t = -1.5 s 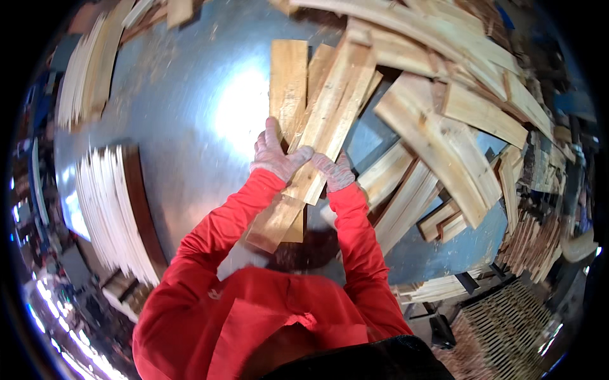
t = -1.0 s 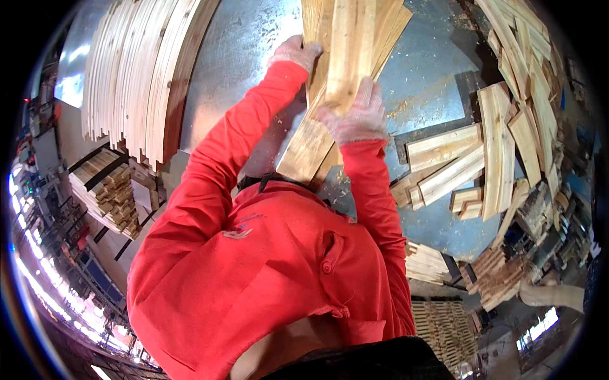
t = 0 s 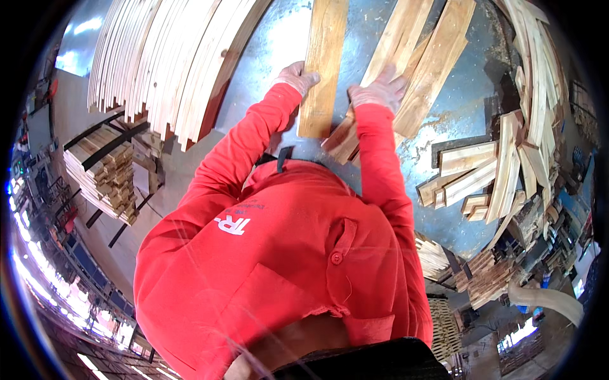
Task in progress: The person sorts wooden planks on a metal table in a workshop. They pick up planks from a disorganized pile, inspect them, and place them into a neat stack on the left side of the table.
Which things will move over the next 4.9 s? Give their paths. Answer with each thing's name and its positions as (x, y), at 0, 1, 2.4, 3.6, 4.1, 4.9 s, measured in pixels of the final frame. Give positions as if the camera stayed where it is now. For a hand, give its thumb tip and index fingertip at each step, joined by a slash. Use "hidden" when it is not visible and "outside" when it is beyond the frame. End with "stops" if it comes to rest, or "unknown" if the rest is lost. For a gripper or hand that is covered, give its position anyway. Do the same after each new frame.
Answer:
golden-brown plank: (325, 57) (321, 60) (300, 46) (283, 48) (77, 120) (81, 192)
pale knotty plank: (398, 46) (411, 64) (366, 59) (114, 195) (137, 64) (87, 191)
left hand: (318, 73)/(312, 63) (314, 80)/(307, 76) (305, 109)/(296, 85) (106, 195)/(108, 192) (139, 109)/(146, 94) (95, 189)/(97, 194)
right hand: (355, 84)/(397, 65) (394, 120)/(386, 99) (473, 81)/(507, 64) (282, 78)/(324, 67) (145, 143)/(139, 101) (106, 170)/(100, 166)

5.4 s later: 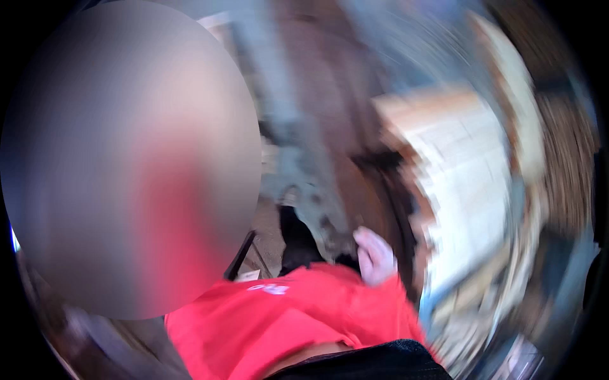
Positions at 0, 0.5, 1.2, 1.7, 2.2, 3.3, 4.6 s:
wide tan plank: hidden (490, 283) (481, 284) (464, 244) (466, 215) (163, 111) hidden
light tan plank: hidden (470, 280) (471, 286) (477, 288) (502, 253) (172, 107) hidden
left hand: (183, 120)/(173, 113) (452, 288)/(456, 278) (470, 281)/(468, 275) (444, 260)/(440, 246) (434, 227)/(429, 199) (182, 144)/(167, 138) (465, 299)/(460, 297)
right hand: (367, 250)/(363, 238) (459, 283)/(473, 288) (435, 299)/(452, 297) (450, 312)/(455, 305) (464, 275)/(485, 258) (359, 225)/(360, 204) (476, 310)/(486, 308)

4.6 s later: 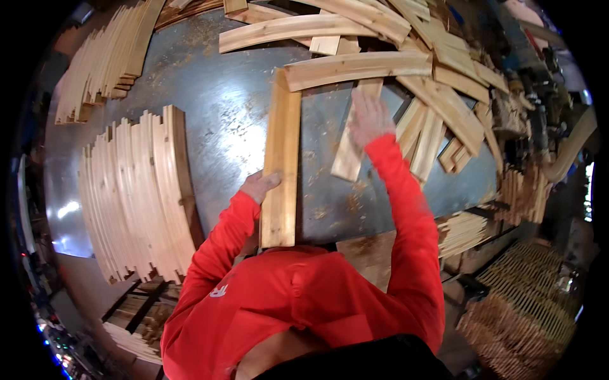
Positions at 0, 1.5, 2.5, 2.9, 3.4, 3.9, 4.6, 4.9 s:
long honey-colored plank: (282, 152) (268, 140) (251, 130) (244, 126) (236, 111) (239, 121) (240, 121) (240, 116)
bundle of pale planks: hidden (270, 108) (250, 126) (253, 114) (246, 112) (254, 111) stops
cream-colored plank: hidden (329, 13) (329, 13) (337, 7) (264, 126) (263, 113) stops
long pale plank: hidden hidden (404, 67) (404, 67) (404, 67) (310, 96) (283, 121) (277, 115)
left hand: (277, 178)/(282, 178) (281, 143)/(274, 146) (274, 170)/(236, 166) (272, 176)/(235, 163) (271, 174)/(228, 161) (266, 168)/(227, 164) (285, 175)/(240, 162) (286, 176)/(243, 158)
right hand: (349, 123)/(353, 96) (313, 148)/(299, 135) (285, 96)/(291, 76) (312, 29)/(345, 11) (355, 113)/(354, 80) (293, 86)/(297, 78) (304, 166)/(292, 139) (325, 62)/(350, 39)

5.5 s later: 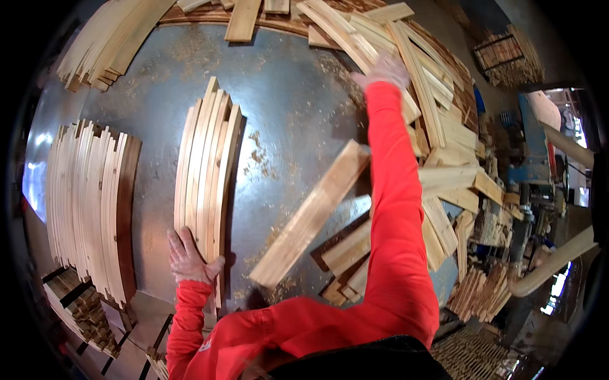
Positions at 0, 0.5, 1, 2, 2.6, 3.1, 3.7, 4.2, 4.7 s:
long honey-colored plank: (185, 176) (182, 175) (184, 204) hidden (184, 240) (100, 306) (79, 289) (62, 337) (87, 351)
bundle of pale planks: (205, 176) (204, 175) (202, 195) (133, 21) (200, 234) (149, 235) (125, 230) (77, 177) (61, 177)
pale pine plank: (225, 185) (215, 198) (196, 244) hidden hidden hidden hidden hidden hidden
slim pale plank: (357, 49) (283, 100) (236, 211) hidden (204, 238) (145, 242) (122, 230) (75, 180) hidden
left hand: (224, 257)/(183, 228) (218, 256)/(182, 227) (221, 249)/(182, 221) (136, 30)/(178, 8) (197, 250)/(186, 223) (91, 298)/(98, 276) (99, 315)/(102, 294) (71, 340)/(68, 327) (84, 349)/(90, 355)
right hand: (352, 88)/(374, 65) (359, 142)/(363, 125) (233, 264)/(245, 248) outside (209, 257)/(228, 213) (152, 246)/(174, 205) (135, 232)/(147, 198) (78, 166)/(89, 153) (62, 159)/(74, 159)

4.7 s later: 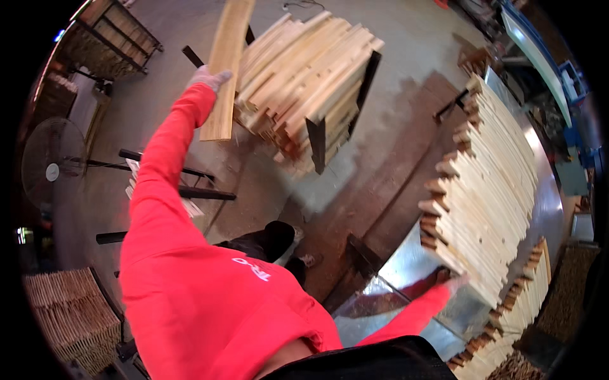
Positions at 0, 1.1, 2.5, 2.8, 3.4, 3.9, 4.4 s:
bundle of pale planks: (462, 261) (478, 235) stops
broad knotty pine plank: hidden hidden (323, 376) (338, 373) (333, 365) (319, 373) (319, 371)
whitish pine plank: hidden hidden outside outside outside (318, 379) (319, 378)
left hand: (229, 67)/(218, 66) (358, 113)/(369, 103) (308, 376)/(310, 369) (319, 377)/(321, 367) (323, 372)/(324, 357) (314, 379)/(314, 373) (316, 379)/(317, 371)
right hand: (471, 274)/(459, 268) outside (262, 379)/outside outside outside outside outside

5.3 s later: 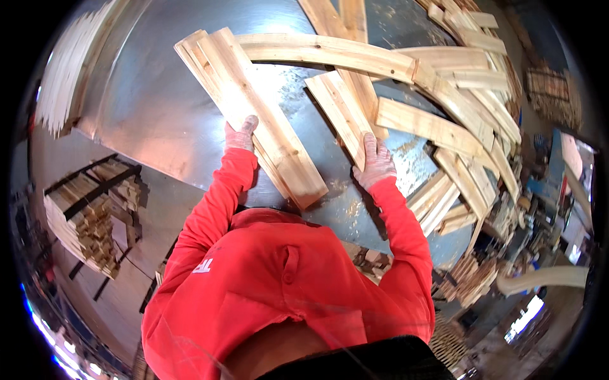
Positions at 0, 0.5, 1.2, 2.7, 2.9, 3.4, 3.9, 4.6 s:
broad knotty pine plank: (236, 119) (189, 116) (169, 79) (133, 84) (130, 86) (130, 84) (133, 104) hidden
whitish pine plank: (247, 114) (197, 111) (175, 77) (136, 83) (133, 84) (133, 84) (141, 104) hidden
reddish-grained plank: (266, 116) (225, 121) (185, 79) (142, 82) (138, 82) (140, 82) (147, 105) hidden
pale streaked plank: (343, 114) (283, 27) (197, 94) (152, 82) (149, 80) (149, 82) (154, 104) hidden
amber plank: hidden (311, 51) (311, 51) (196, 31) (185, 57) (126, 83) (131, 105) hidden
amber plank: hidden hidden (131, 50) (131, 50) (131, 50) (173, 56) (98, 109) hidden
left hand: (254, 121)/(244, 113) (217, 126)/(202, 121) (193, 103)/(155, 90) (149, 123)/(130, 94) (148, 124)/(129, 96) (149, 127)/(131, 95) (131, 74)/(138, 70) unknown
right hand: (354, 170)/(368, 132) (325, 66)/(316, 27) (177, 62)/(211, 63) (198, 74)/(225, 46) (188, 98)/(224, 77) (219, 76)/(265, 57) (179, 70)/(199, 59) unknown

